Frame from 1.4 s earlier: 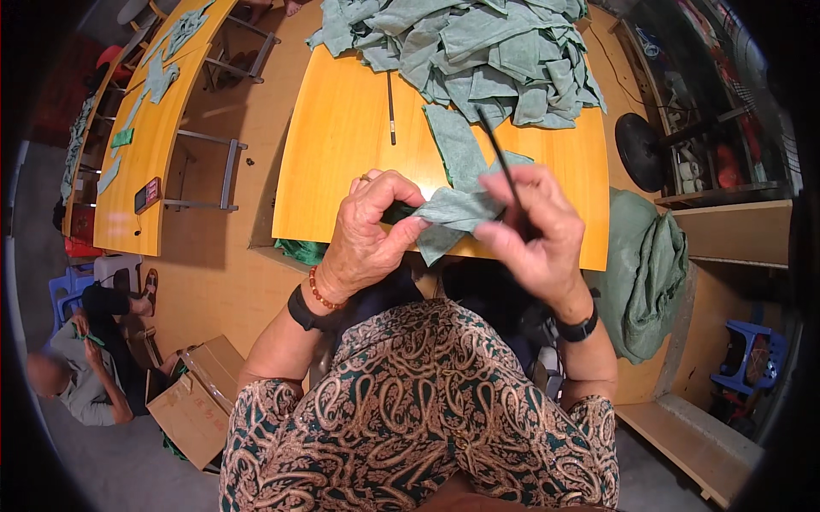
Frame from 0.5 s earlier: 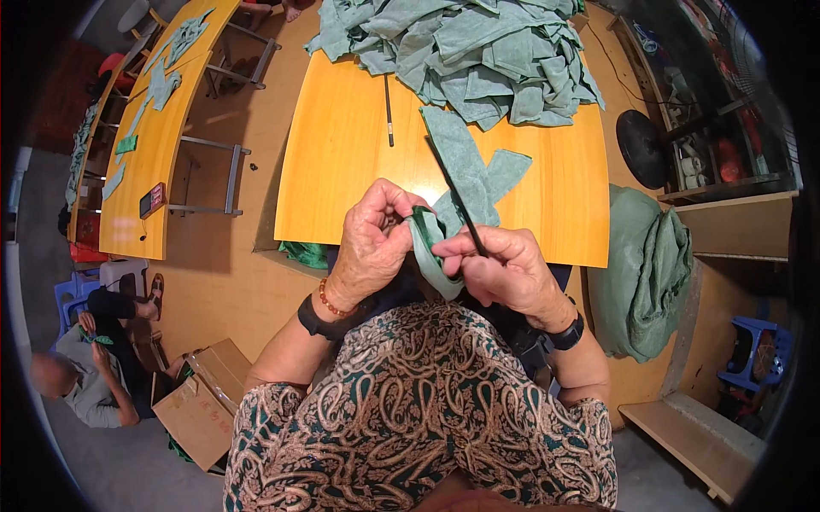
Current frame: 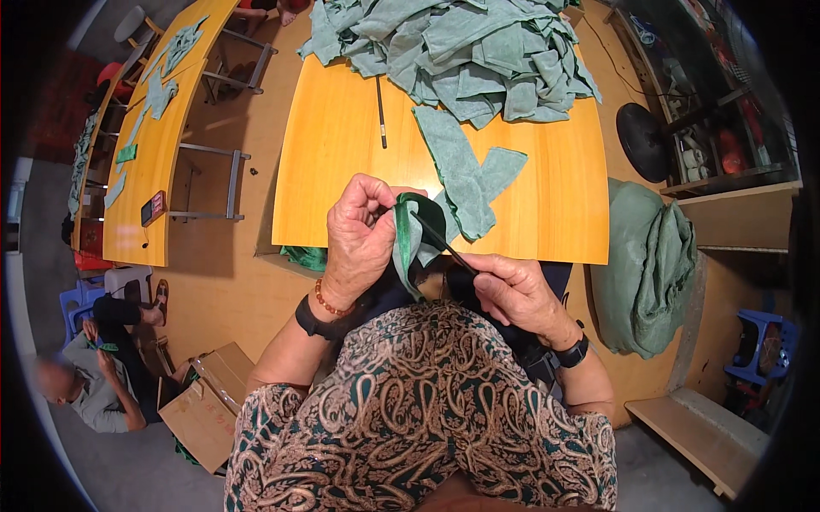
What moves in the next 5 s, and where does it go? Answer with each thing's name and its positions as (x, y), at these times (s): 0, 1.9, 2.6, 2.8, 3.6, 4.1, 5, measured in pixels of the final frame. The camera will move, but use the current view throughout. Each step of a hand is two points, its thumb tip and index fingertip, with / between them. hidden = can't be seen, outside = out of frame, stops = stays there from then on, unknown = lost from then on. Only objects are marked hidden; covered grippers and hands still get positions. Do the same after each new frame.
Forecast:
thin black stick: (471, 270) (452, 230) (457, 235) (450, 245) (455, 250) (450, 249) (454, 257)
green velvet fabric piece with gray-green backing: (410, 230) (382, 186) (392, 185) (398, 183) (390, 196) (389, 211) (396, 204)
left hand: (402, 203)/(391, 200) (362, 178)/(364, 149) (371, 168)/(363, 157) (383, 173)/(378, 160) (380, 188)/(385, 179) (396, 204)/(396, 199) (382, 195)/(378, 192)
right hand: (479, 280)/(457, 256) (459, 231)/(435, 237) (462, 242)/(445, 228) (458, 246)/(441, 235) (465, 257)/(444, 234) (461, 263)/(433, 241) (457, 265)/(436, 240)

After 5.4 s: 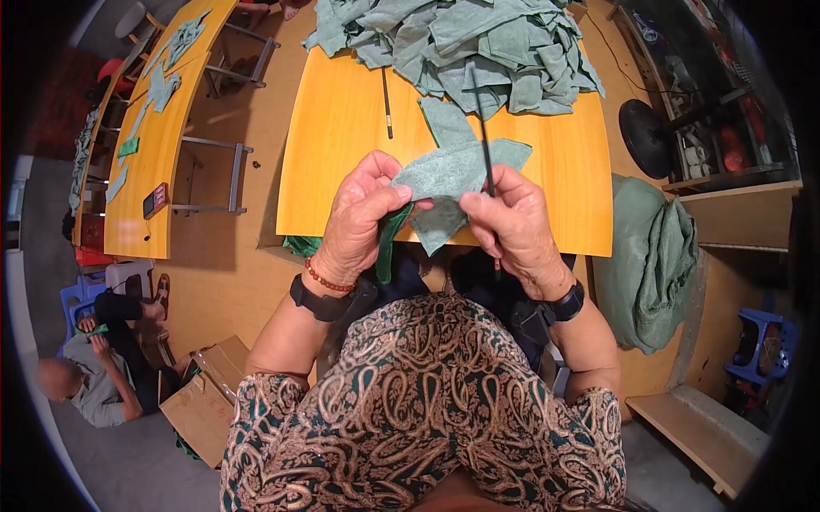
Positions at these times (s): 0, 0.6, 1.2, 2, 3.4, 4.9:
thin black stick: (491, 186) (427, 279) (457, 254) (455, 242) (449, 242) (452, 251)
green velvet fabric piece with gray-green backing: (420, 182) (412, 225) (393, 207) (428, 194) (412, 194) (419, 205)
left hand: (407, 185)/(402, 168) (407, 203)/(401, 190) (370, 180)/(385, 170) (399, 188)/(389, 181) (392, 198)/(384, 192) (388, 204)/(384, 198)
right hand: (466, 200)/(471, 194) (437, 275)/(414, 269) (468, 269)/(447, 234) (464, 248)/(441, 221) (455, 250)/(435, 232) (462, 260)/(441, 243)

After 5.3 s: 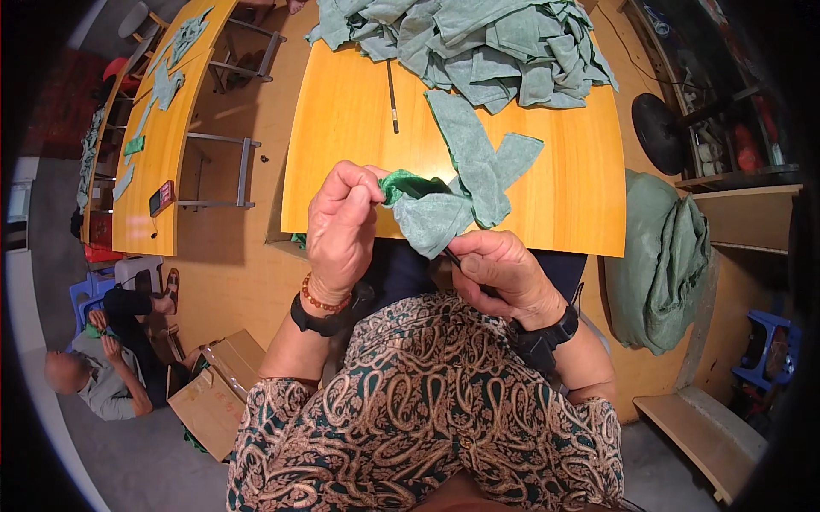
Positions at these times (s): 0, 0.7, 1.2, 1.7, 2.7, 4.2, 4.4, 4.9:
thin black stick: (457, 262) (467, 252) (483, 267) (470, 264) (466, 264) (469, 267) (467, 259) (457, 242)
green velvet fabric piece with gray-green backing: (420, 206) (411, 213) (397, 215) (394, 221) (403, 220) (394, 209) (396, 208) (405, 216)
left hand: (377, 197)/(372, 186) (393, 192)/(415, 168) (391, 187)/(407, 175) (386, 187)/(408, 180) (408, 202)/(411, 182) (375, 176)/(397, 179) (377, 172)/(398, 175) (394, 188)/(413, 192)
right hand: (472, 263)/(448, 246) (482, 258)/(458, 242) (509, 289)/(479, 275) (491, 281)/(466, 260) (472, 269)/(447, 244) (489, 282)/(464, 259) (485, 276)/(462, 253) (466, 250)/(445, 228)

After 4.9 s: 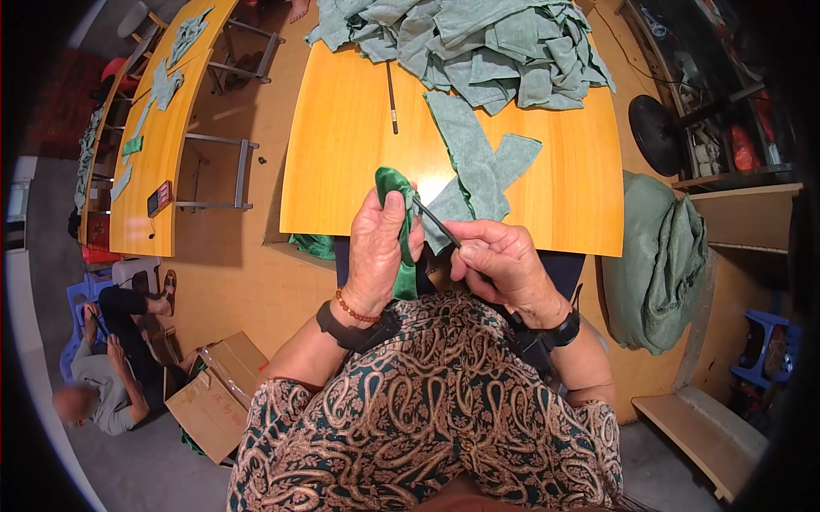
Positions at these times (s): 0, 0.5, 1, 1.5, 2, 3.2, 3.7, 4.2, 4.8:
thin black stick: (456, 243) (457, 257) (445, 238) (455, 236) (465, 249) (468, 258) (469, 264) (473, 264) (471, 253)
green velvet fabric piece with gray-green backing: (404, 218) (387, 213) (407, 218) (418, 206) (417, 215) (426, 234) (426, 234) (427, 229) (431, 228)
left hand: (393, 189)/(412, 193) (368, 180)/(378, 195) (397, 199)/(396, 179) (414, 212)/(417, 195) (407, 204)/(416, 189) (416, 222)/(412, 203) (411, 222)/(407, 196) (404, 211)/(405, 195) (418, 215)/(419, 193)
right hand: (466, 251)/(444, 230) (473, 267)/(449, 248) (450, 253)/(432, 230) (463, 248)/(447, 228) (473, 256)/(453, 239) (479, 264)/(459, 245) (476, 271)/(459, 249) (482, 271)/(464, 249) (485, 263)/(466, 245)

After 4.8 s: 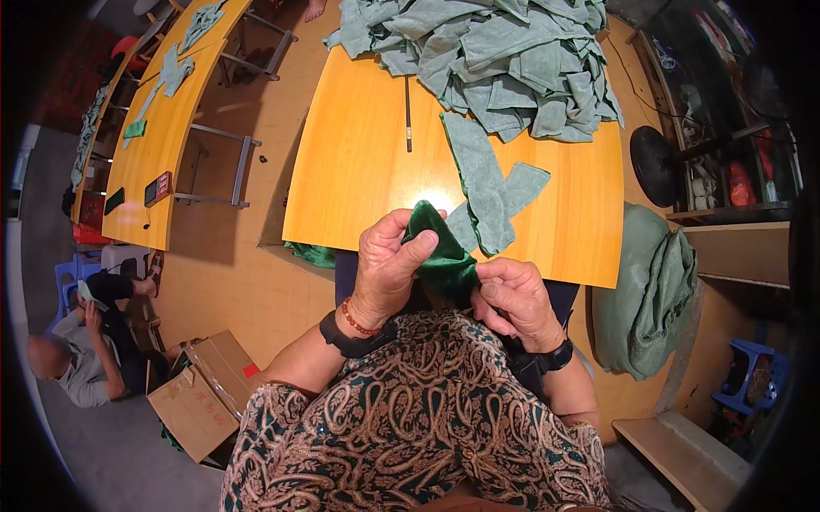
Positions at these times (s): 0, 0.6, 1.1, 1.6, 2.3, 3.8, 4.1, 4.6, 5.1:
thin black stick: (477, 276) (473, 275) (483, 285) (473, 284) (490, 262) (486, 271) (476, 283) (511, 247) (474, 230)
green velvet fabric piece with gray-green backing: (441, 250) (439, 250) (442, 247) (437, 251) (176, 228) hidden hidden hidden hidden
gray-green fabric strip: (480, 180) (480, 180) (480, 180) (480, 180) (480, 180) (470, 207) (468, 211) (458, 217) (446, 222)
left hand: (431, 236)/(433, 214) (431, 240)/(441, 224) (437, 229)/(430, 222) (428, 230)/(442, 224) (155, 236)/(165, 215) (446, 206)/(454, 215) (447, 214)/(447, 216) (444, 217)/(439, 217) (447, 236)/(442, 237)
right hand: (489, 287)/(473, 268) (484, 282)/(468, 263) (497, 289)/(478, 277) (485, 285)/(467, 273) (491, 276)/(473, 268) (476, 283)/(478, 269) (470, 289)/(472, 278) (488, 256)/(486, 239) (450, 234)/(459, 239)

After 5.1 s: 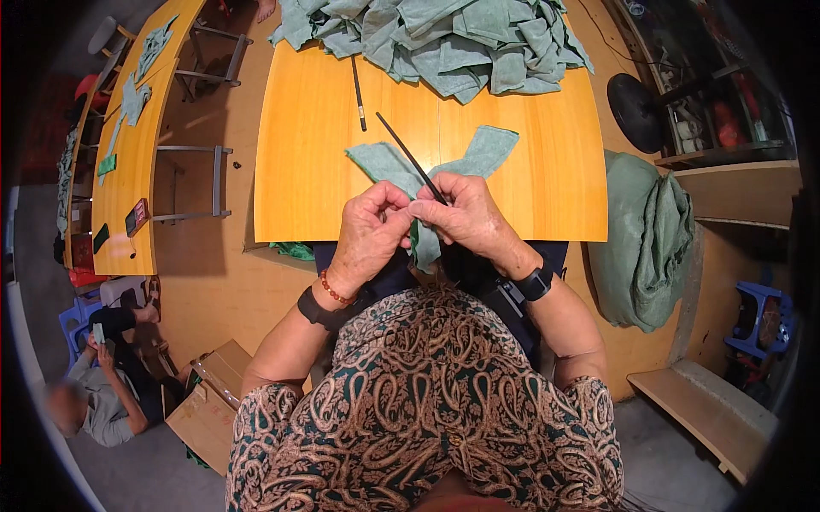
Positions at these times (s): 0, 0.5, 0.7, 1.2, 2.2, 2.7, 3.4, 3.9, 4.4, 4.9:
thin black stick: (441, 198) (438, 193) (435, 201) (427, 197) (460, 221) (450, 239) (447, 238) (440, 238) (427, 239) (455, 233)
gray-green fabric strip: (410, 195) (407, 196) (407, 202) (404, 197) (374, 209) (377, 210) (393, 186) (396, 182) (386, 175) (381, 182)
left hand: (414, 209)/(409, 210) (405, 211)/(400, 210) (405, 216)/(401, 219) (398, 205)/(392, 209) (359, 180)/(380, 164) (367, 185)/(376, 173) (373, 183)/(375, 179) (388, 193)/(377, 187) (361, 175)/(347, 172) (370, 176)/(361, 172)
right hand: (416, 207)/(428, 210) (416, 202)/(421, 207) (411, 210)/(418, 212) (409, 209)/(415, 216) (460, 228)/(441, 214) (454, 247)/(434, 228) (452, 246)/(430, 231) (447, 242)/(424, 236) (434, 242)/(410, 237) (463, 240)/(441, 231)

